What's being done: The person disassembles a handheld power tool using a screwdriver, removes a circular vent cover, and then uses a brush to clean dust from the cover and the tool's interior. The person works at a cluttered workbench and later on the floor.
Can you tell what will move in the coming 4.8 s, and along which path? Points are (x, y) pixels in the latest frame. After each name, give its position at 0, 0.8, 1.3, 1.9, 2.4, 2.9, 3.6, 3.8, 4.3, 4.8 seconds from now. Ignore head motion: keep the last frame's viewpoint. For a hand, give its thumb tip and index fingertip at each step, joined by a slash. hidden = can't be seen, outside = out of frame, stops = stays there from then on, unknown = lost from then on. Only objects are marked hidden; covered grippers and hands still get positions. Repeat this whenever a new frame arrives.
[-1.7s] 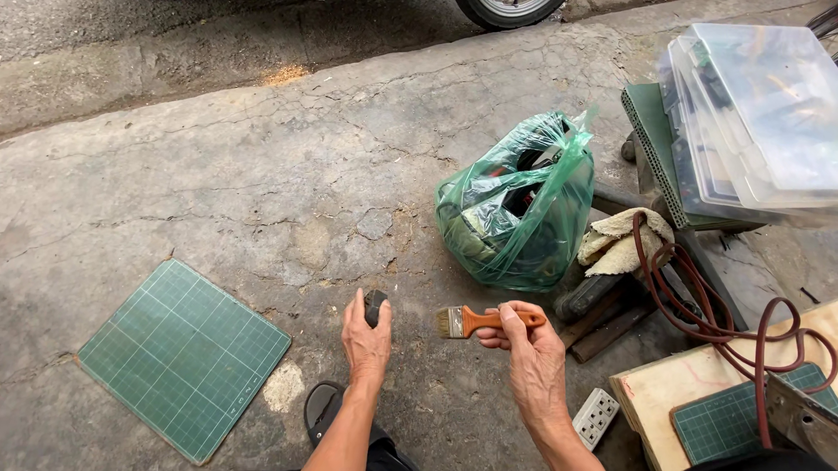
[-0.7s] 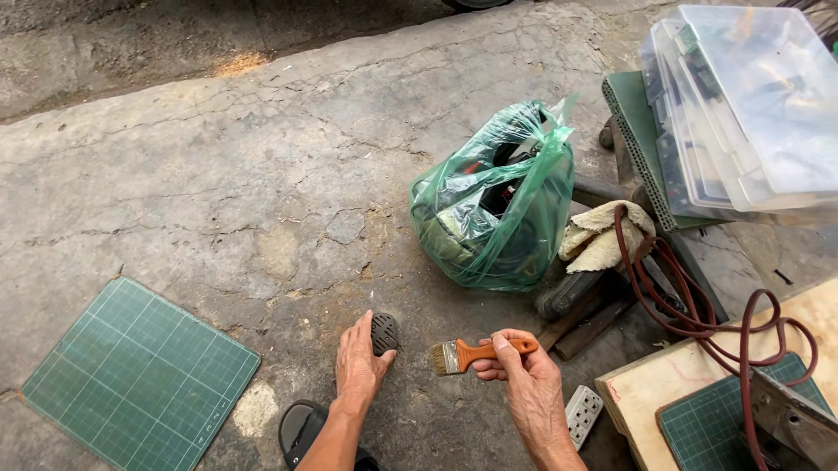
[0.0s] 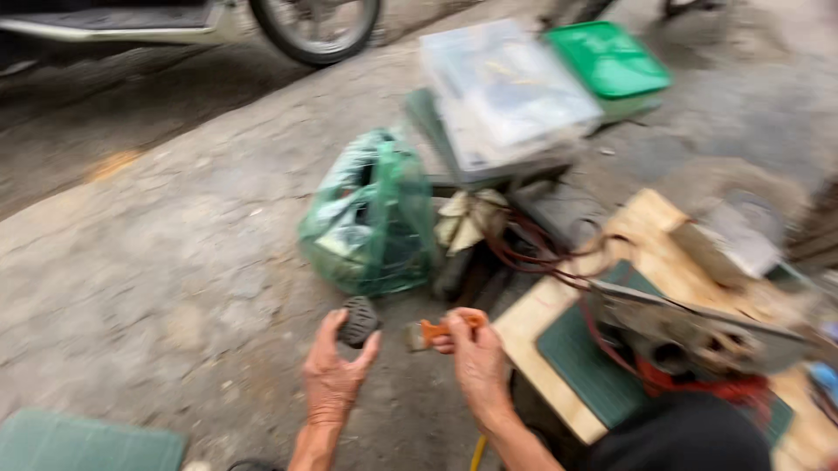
round black vent cover: (357, 322) (588, 288) (629, 281) (610, 258) (610, 258) (610, 258) (610, 258) (610, 258) (610, 258) hidden
orange-handled paintbrush: (439, 331) outside outside outside (784, 432) (783, 464) (658, 432) (518, 414) (319, 408) (273, 467)
red and silver corded electric planer: (694, 347) (694, 347) (694, 347) (694, 347) (694, 347) (682, 359) (549, 338) (402, 347) (184, 447) outside
left hand: (373, 338)/(342, 312) (661, 319)/(655, 275) (688, 303)/(683, 268) (703, 258)/(694, 236) (617, 355)/(566, 339) (620, 308)/(618, 303) (456, 307)/(452, 289) (259, 355)/(277, 333) outside outside
right hand: (452, 317)/(449, 317) outside outside outside outside (817, 344)/(771, 352) (646, 298)/(633, 308) (481, 303)/(488, 309) (194, 378)/(257, 364) (159, 452)/(210, 460)

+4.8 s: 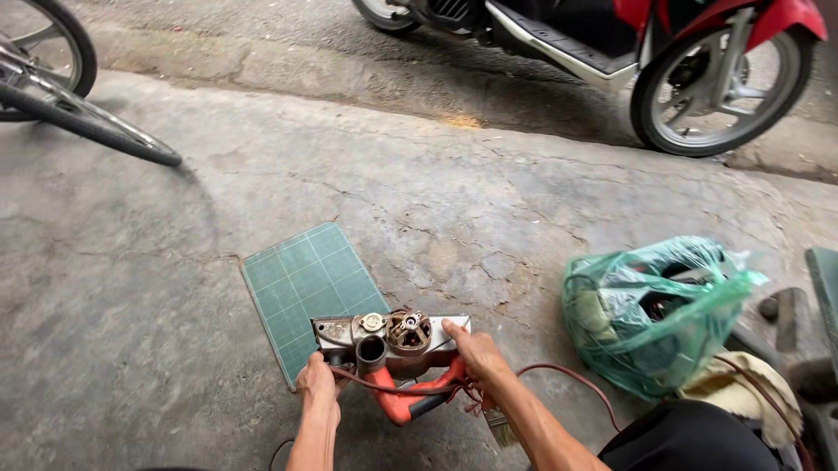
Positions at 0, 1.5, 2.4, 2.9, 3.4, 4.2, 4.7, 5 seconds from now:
orange-handled paintbrush: (491, 408) hidden (462, 356) (528, 298) (489, 311) (485, 260) (458, 272) (463, 274)
red and silver corded electric planer: (394, 353) (365, 356) (381, 346) (441, 321) (439, 320) (440, 320) (434, 323) (436, 325)
left hand: (318, 361)/(329, 361) (343, 377)/(341, 369) (342, 357)/(351, 356) (421, 322)/(408, 324) (424, 317)/(407, 319) (424, 325)/(404, 322) (417, 332)/(401, 327) (417, 335)/(400, 329)
right hand: (445, 321)/(453, 356) (423, 311)/(436, 342) (430, 324)/(424, 323) (529, 303)/(520, 303) (484, 314)/(476, 306) (477, 252)/(476, 263) (443, 274)/(452, 284) (447, 284)/(458, 288)

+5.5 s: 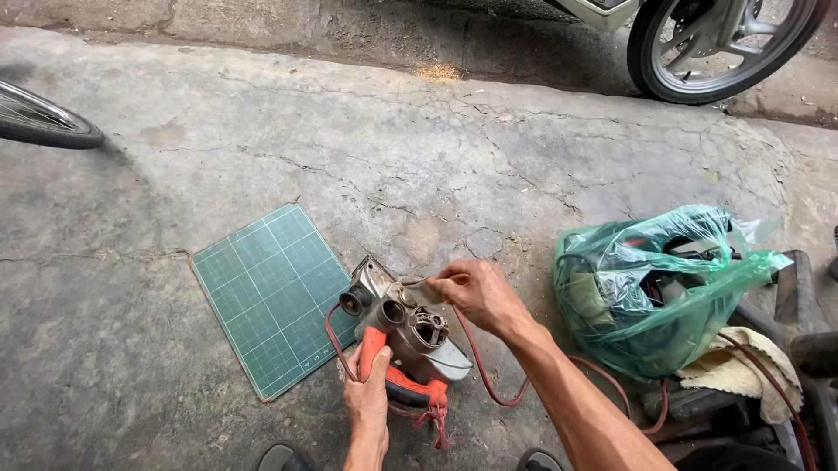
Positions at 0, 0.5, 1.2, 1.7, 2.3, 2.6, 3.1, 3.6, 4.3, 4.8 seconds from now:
orange-handled paintbrush: (437, 287) (410, 288) (386, 273) (379, 273) (403, 270) (383, 275) (430, 304) (448, 318) (426, 276) (410, 282)
left hand: (387, 350)/(367, 341) (387, 349)/(371, 340) (386, 347)/(372, 340) (389, 346)/(373, 339) (395, 340)/(378, 336) (400, 338)/(382, 333) (406, 331)/(384, 328) (418, 329)/(389, 321) (393, 357)/(371, 335) (389, 364)/(368, 344)
right hand: (434, 282)/(433, 292) (407, 286)/(407, 300) (385, 277)/(382, 285) (357, 268)/(377, 285) (387, 249)/(415, 261) (368, 267)/(381, 288) (428, 298)/(433, 309) (450, 321)/(451, 334) (426, 281)/(426, 288) (402, 279)/(404, 289)

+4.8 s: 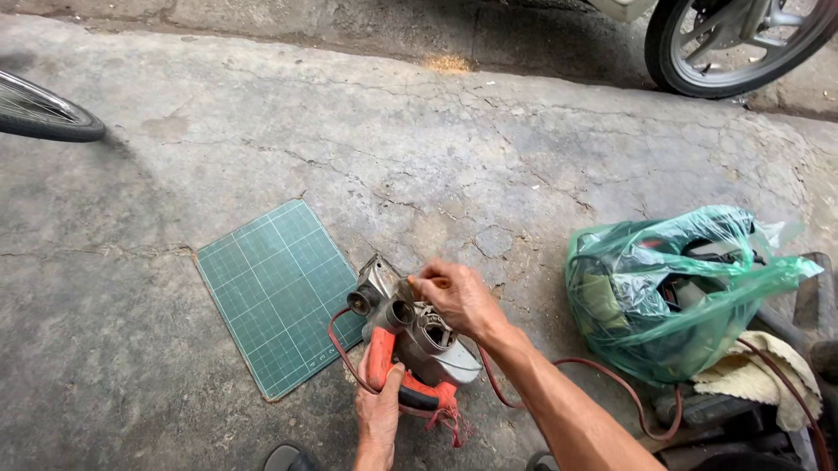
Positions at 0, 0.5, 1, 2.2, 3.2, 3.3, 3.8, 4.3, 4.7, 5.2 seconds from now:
orange-handled paintbrush: (422, 284) (440, 304) (447, 352) (502, 370) (475, 374) (499, 357) (473, 364) (477, 366) (483, 375) (468, 349)
red and silver corded electric planer: (411, 336) (411, 344) (418, 326) (412, 346) (402, 354) (403, 355) (398, 358) stops
left hand: (398, 367)/(376, 344) (397, 372)/(374, 349) (414, 351)/(388, 328) (398, 375)/(393, 373) (387, 384)/(359, 362) (386, 385)/(359, 362) (381, 388)/(356, 365) stops
right hand: (413, 280)/(416, 291) (448, 306)/(446, 308) (443, 358)/(446, 364) (514, 371)/(496, 366) (476, 363)/(469, 375) (501, 355)/(495, 362) (470, 375)/(465, 372) (488, 361)/(486, 364) (482, 370)/(481, 383) (464, 353)/(461, 343)

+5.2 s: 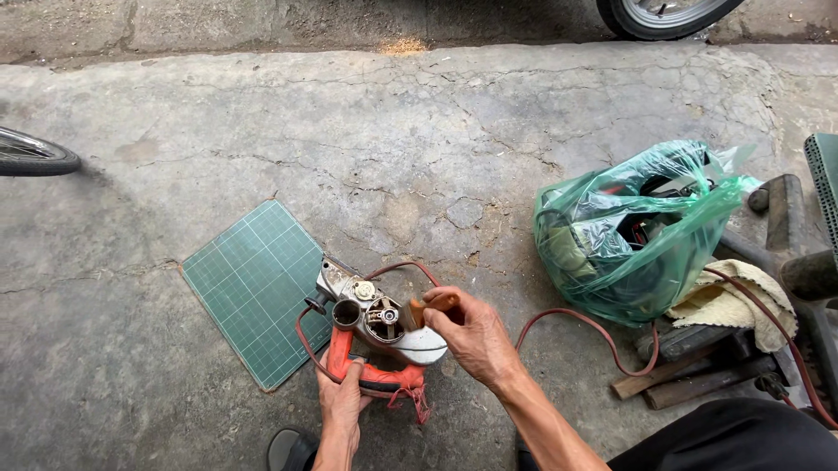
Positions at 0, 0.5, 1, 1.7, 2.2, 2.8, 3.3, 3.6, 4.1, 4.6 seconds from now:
orange-handled paintbrush: (427, 309) (427, 303) (424, 305) (415, 284) (378, 287) (387, 292) (398, 285) (388, 274) (398, 276) (382, 275)
right hand: (423, 313)/(421, 304) (421, 311)/(424, 297) (413, 304)/(416, 311) (413, 288)/(415, 288) (367, 290)/(372, 287) (381, 299)/(385, 299) (395, 295)/(398, 294) (377, 276)/(381, 280) (390, 277)/(394, 277) (379, 273)/(381, 279)

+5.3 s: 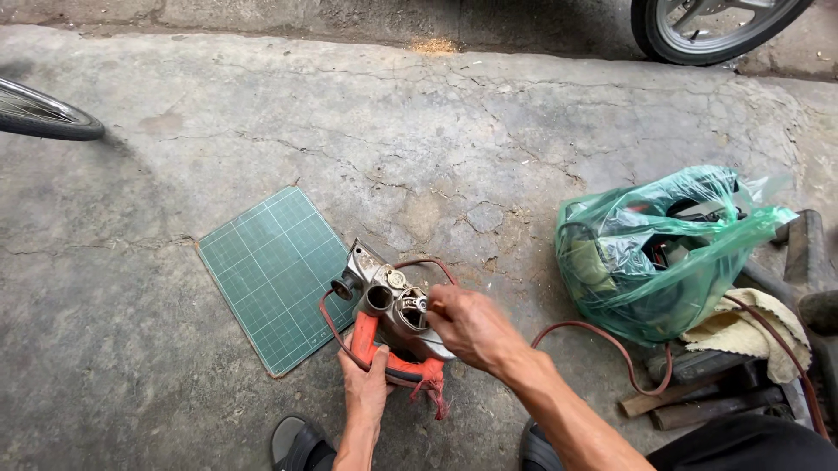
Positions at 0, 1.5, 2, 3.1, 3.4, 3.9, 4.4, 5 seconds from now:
orange-handled paintbrush: (429, 311) (428, 282) (449, 285) (516, 331) (533, 320) (536, 312) stops
red and silver corded electric planer: (395, 321) (396, 323) (393, 325) (413, 304) (426, 281) (431, 281) (421, 283) (431, 281)
left hand: (381, 350)/(361, 334) (381, 350)/(359, 333) (377, 354)/(353, 337) (412, 326)/(408, 331) (434, 308)/(429, 299) (411, 322)/(413, 322) (392, 311)/(401, 310) (410, 307)/(399, 290)
right hand: (429, 315)/(437, 326) (430, 261)/(431, 266) (451, 273)/(446, 280) (523, 314)/(519, 320) (529, 317)/(524, 313) (479, 300)/(481, 285) (426, 290)/(433, 289) (461, 288)/(466, 302)

